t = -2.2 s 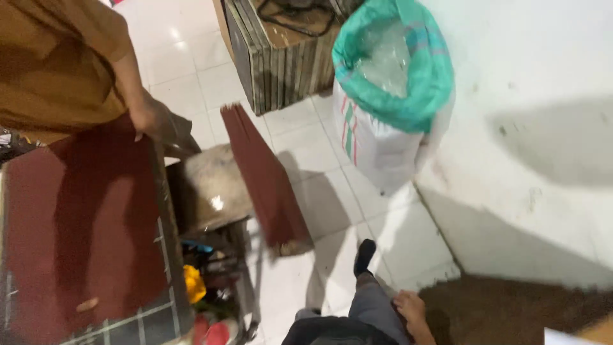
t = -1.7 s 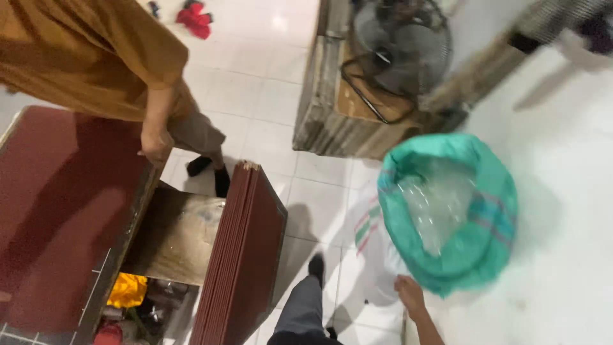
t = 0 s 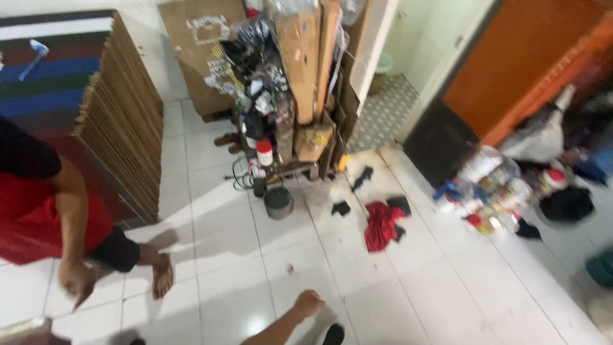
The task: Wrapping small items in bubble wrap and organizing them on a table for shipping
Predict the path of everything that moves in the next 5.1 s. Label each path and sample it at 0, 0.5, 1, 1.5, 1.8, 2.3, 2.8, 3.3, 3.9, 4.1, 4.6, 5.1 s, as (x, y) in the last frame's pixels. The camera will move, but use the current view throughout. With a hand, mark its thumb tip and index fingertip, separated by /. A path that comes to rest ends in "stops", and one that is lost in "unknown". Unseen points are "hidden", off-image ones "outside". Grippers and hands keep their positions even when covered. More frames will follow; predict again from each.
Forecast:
heap of clear plastic sheets: (321, 8) (321, 8) (321, 8) outside outside outside outside outside outside outside outside outside
left hand: (326, 302)/(318, 304) (299, 187)/(297, 187) (295, 37)/(293, 35) (281, 9)/outside outside (292, 12)/(292, 3) (310, 25)/(304, 29) outside outside outside outside outside

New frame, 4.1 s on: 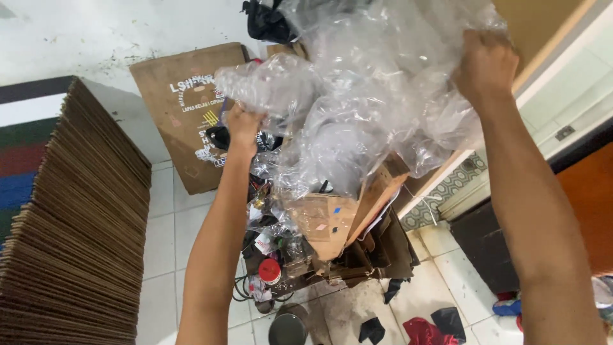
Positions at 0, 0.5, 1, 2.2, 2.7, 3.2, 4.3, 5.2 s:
small clear plastic wrap piece: hidden hidden hidden hidden hidden hidden (394, 108) (487, 93)
heap of clear plastic sheets: (378, 91) (385, 96) (383, 97) (387, 105) (379, 101) (382, 100) (373, 87) (369, 86)
left hand: (256, 116)/(258, 108) (287, 102)/(253, 79) (340, 103)/(303, 67) (343, 143)/(321, 102) (306, 106)/(295, 111) (304, 84)/(294, 94) (302, 78)/(305, 96) (313, 109)/(284, 99)
right hand: (468, 61)/(466, 40) (354, 148)/(334, 117) (353, 92)/(347, 81) (367, 69)/(361, 60) (359, 139)/(344, 117) (343, 151)/(320, 132) (412, 96)/(401, 79) (491, 102)/(512, 87)

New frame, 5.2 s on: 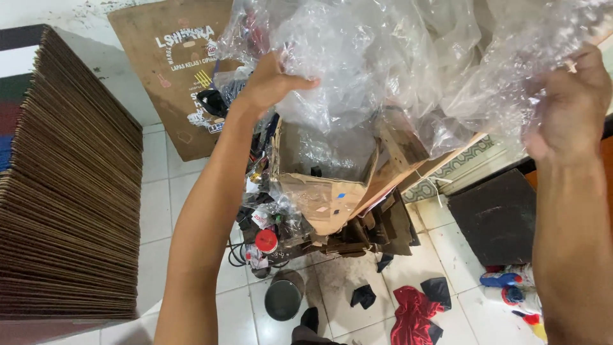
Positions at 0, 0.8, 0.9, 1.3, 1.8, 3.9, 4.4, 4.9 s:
small clear plastic wrap piece: (532, 72) (335, 122) (273, 134) (117, 164) (164, 230) (336, 64) (329, 69) (334, 78)
heap of clear plastic sheets: (388, 58) (441, 92) (441, 92) (441, 92) (411, 130) (379, 60) (385, 64) (409, 42)
left hand: (318, 83)/(284, 70) (375, 91)/(353, 28) unknown
right hand: (534, 85)/(566, 67) (358, 99)/(337, 45) (368, 115)/(355, 57) (399, 181)/(402, 173) (486, 190)/(487, 189) (308, 162)/(310, 166) (322, 161)/(319, 165) (435, 94)/(427, 96)

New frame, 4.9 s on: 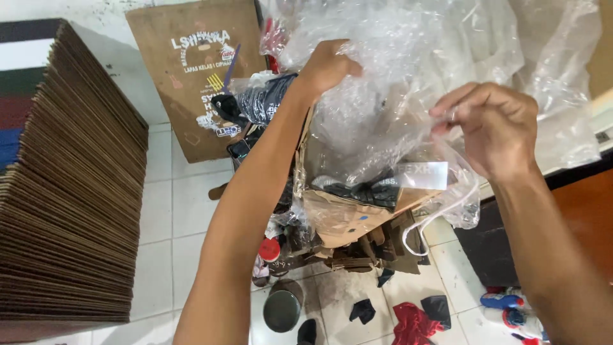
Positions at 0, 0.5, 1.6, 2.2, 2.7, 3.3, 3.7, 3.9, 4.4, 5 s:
small clear plastic wrap piece: (354, 91) (340, 154) outside outside outside outside outside hidden hidden hidden
large clear plastic wrap piece: (407, 129) (390, 135) (230, 196) outside outside outside hidden hidden hidden hidden
heap of clear plastic sheets: (441, 62) (443, 111) (443, 111) hidden hidden hidden hidden hidden hidden hidden
left hand: (359, 72)/(347, 40) (346, 145)/(348, 110) outside outside outside outside outside unknown
right hand: (464, 115)/(458, 118) (387, 96)/(387, 88) (310, 198)/(299, 150) outside outside outside unknown

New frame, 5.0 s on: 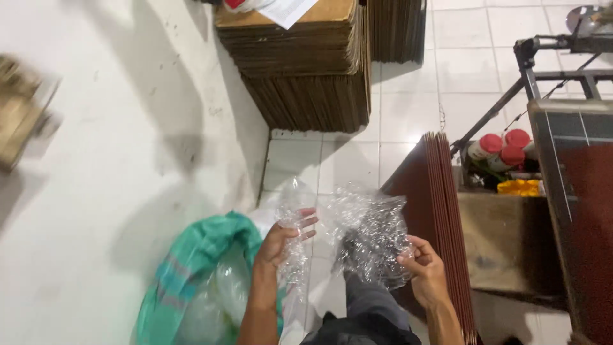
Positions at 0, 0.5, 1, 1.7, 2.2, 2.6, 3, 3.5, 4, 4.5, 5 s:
small clear plastic wrap piece: (294, 235) (321, 104) outside outside outside outside outside outside outside outside outside
large clear plastic wrap piece: (369, 232) (394, 54) outside outside outside outside outside outside outside outside outside
left hand: (298, 234)/(309, 212) (320, 112)/(329, 109) outside outside outside outside outside outside outside outside outside
right hand: (399, 260)/(406, 239) (403, 72)/(416, 61) outside outside outside outside outside outside outside outside outside

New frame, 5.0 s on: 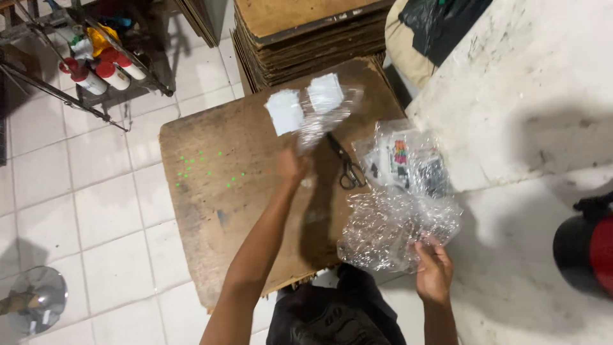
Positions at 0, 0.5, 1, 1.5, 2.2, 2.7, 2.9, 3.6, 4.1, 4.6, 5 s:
small clear plastic wrap piece: (324, 120) (365, 114) (359, 116) stops
large clear plastic wrap piece: (395, 230) (394, 180) (300, 191) (263, 190) (247, 213) (269, 215) (269, 216) (266, 216) (265, 218) (264, 219) (254, 219)
left hand: (309, 150)/(297, 133) (353, 138)/(337, 135) (221, 204)/(203, 185) (199, 228)/(172, 209) (262, 213)/(247, 205) (296, 239)/(260, 214) (294, 246)/(261, 215) (298, 248)/(261, 216) (291, 230)/(262, 215) (289, 227)/(260, 213) (297, 211)/(291, 205)
right hand: (419, 245)/(425, 233) (421, 190)/(429, 178) (366, 159)/(364, 165) (318, 164)/(327, 152) (288, 202)/(287, 200) (316, 196)/(316, 193) (321, 194)/(321, 188) (315, 196)/(321, 193) (308, 227)/(306, 206) (319, 224)/(319, 209) (298, 205)/(300, 191)

